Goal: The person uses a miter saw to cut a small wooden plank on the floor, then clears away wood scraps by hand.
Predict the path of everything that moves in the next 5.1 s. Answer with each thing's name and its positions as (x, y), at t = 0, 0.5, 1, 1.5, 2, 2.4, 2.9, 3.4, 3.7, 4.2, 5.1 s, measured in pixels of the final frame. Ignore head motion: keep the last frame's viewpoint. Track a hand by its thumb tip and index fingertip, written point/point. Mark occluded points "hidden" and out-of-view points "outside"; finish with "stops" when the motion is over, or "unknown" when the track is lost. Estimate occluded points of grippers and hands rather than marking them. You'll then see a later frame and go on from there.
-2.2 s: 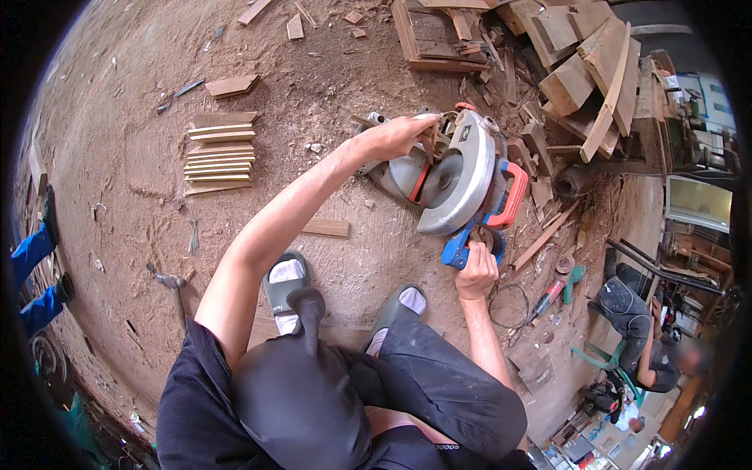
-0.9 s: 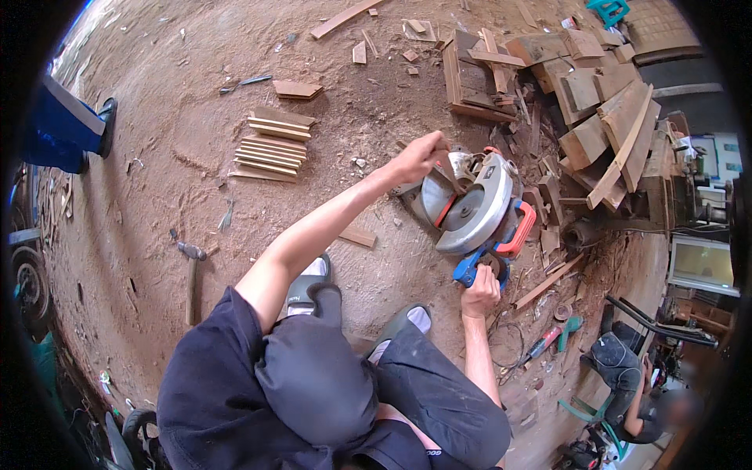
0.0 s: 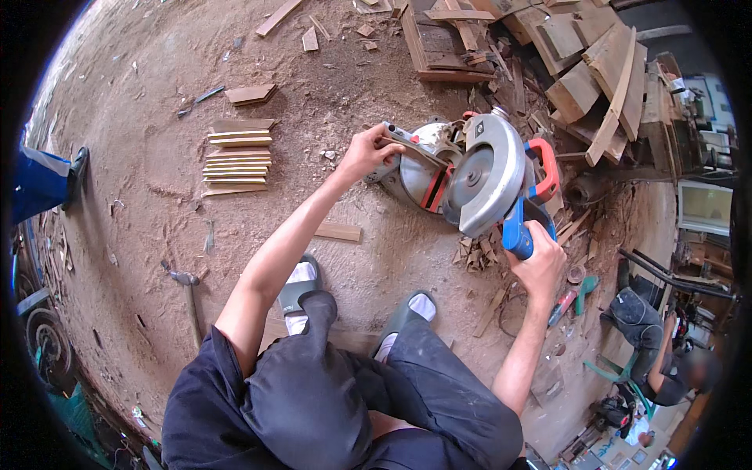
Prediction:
blue and silver miter saw: (484, 182) (484, 182) (475, 190) (471, 192) (465, 194) (471, 192) (450, 180) (451, 179) (452, 175) (487, 172) (492, 180)
small tapered wooden plank: (414, 150) (429, 155) (441, 152) (439, 159) (437, 165) (424, 157) (409, 148) (408, 144) (398, 135) (314, 149) (340, 212)
left hand: (400, 146)/(392, 146) (418, 150)/(419, 142) (425, 150)/(443, 145) (433, 161)/(447, 151) (433, 166)/(447, 160) (433, 163)/(448, 165) (406, 150)/(403, 144) (414, 142)/(406, 135) (406, 123)/(400, 118) (280, 142)/(271, 150) (306, 202)/(303, 217)
right hand: (510, 247)/(524, 226) (508, 245)/(523, 229) (494, 254)/(497, 244) (477, 256)/(484, 246) (472, 259)/(476, 251) (472, 259)/(474, 253) (445, 239)/(448, 239) (446, 237)/(449, 238) (443, 234)/(448, 234) (496, 206)/(518, 199) (535, 201)/(541, 196)

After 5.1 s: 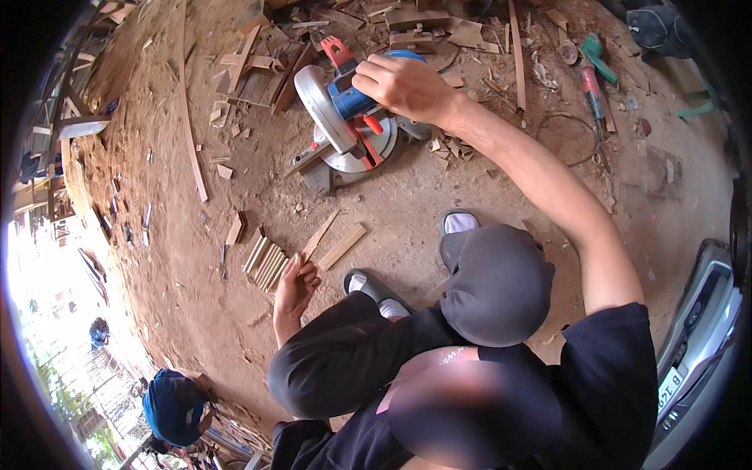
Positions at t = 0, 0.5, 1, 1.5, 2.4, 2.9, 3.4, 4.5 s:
small tapered wooden plank: (320, 236) (337, 236) (396, 207) (426, 203) (519, 191) (511, 95) (489, 127) (495, 79)
left hand: (295, 253)/(303, 261) (346, 255)/(346, 269) (394, 252)/(399, 256) (375, 265)/(375, 260) (375, 267)/(378, 265) (368, 265)/(370, 264) stops
right hand: (370, 91)/(366, 84) (419, 139)/(415, 119) (399, 219)/(396, 228) (432, 210)/(431, 218) (502, 198)/(509, 210) (506, 113)/(506, 128) (484, 109)/(480, 119) (484, 79)/(478, 77)

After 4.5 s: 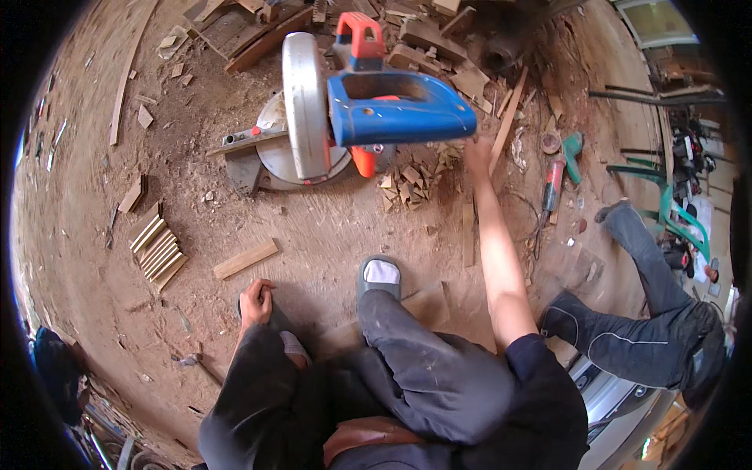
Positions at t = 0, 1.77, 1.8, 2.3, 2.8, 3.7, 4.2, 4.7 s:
small tapered wooden plank: (476, 137) (440, 234) (437, 245) (459, 167) (459, 181) (443, 190) (476, 189) (506, 189)
right hand: (465, 133)/(459, 127) (441, 239)/(435, 255) (437, 250)/(431, 267) (459, 169)/(457, 182) (462, 187)/(458, 204) (439, 199)/(434, 180) (442, 203)/(443, 200) (477, 177)/(480, 171)

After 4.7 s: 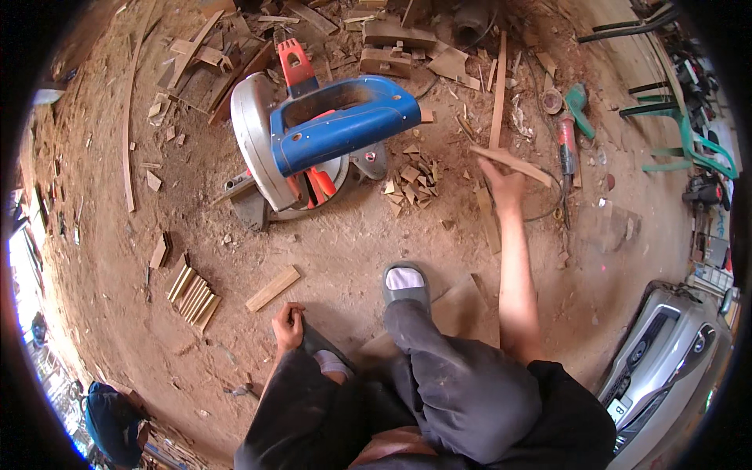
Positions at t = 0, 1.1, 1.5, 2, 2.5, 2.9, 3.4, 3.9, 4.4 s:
small tapered wooden plank: (512, 164) (500, 154) (508, 157) (516, 161) (461, 152) (407, 129) (483, 111) (483, 99) (470, 113)
right hand: (479, 160)/(481, 153) (493, 170)/(501, 165) (508, 170)/(512, 166) (499, 159)/(503, 152) (452, 153)/(453, 142) (418, 137)/(421, 126) (504, 116)/(502, 104) (465, 130)/(451, 122) (485, 149)/(493, 110)

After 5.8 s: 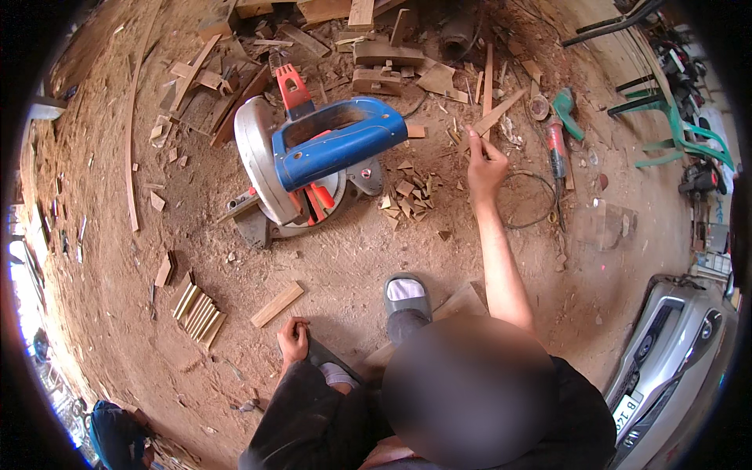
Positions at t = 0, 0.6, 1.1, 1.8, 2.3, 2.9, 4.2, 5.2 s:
small tapered wooden plank: (498, 113) (473, 135) (485, 139) (459, 147) (513, 118) (439, 129) (476, 89) (444, 188)
right hand: (473, 133)/(470, 126) (478, 142)/(477, 130) (499, 129)/(477, 123) (468, 142)/(459, 127) (550, 121)/(534, 83) (451, 143)/(436, 123) (481, 91)/(479, 82) (434, 194)/(434, 198)

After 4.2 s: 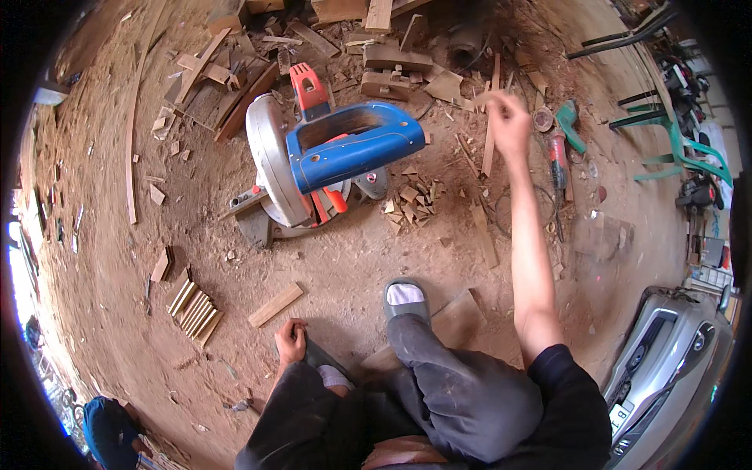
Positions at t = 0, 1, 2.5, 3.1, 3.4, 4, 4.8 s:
small tapered wooden plank: (485, 100) (448, 196) hidden hidden hidden hidden hidden
small rectangular reddish wood block: (427, 137) (427, 137) (427, 137) (429, 138) (445, 189) (544, 85) hidden
right hand: (490, 102)/(489, 93) (438, 201)/(438, 205) (432, 158)/(431, 154) (429, 140)/(433, 134) (444, 187)/(443, 176) (468, 166)/(484, 133) (435, 124)/(433, 124)

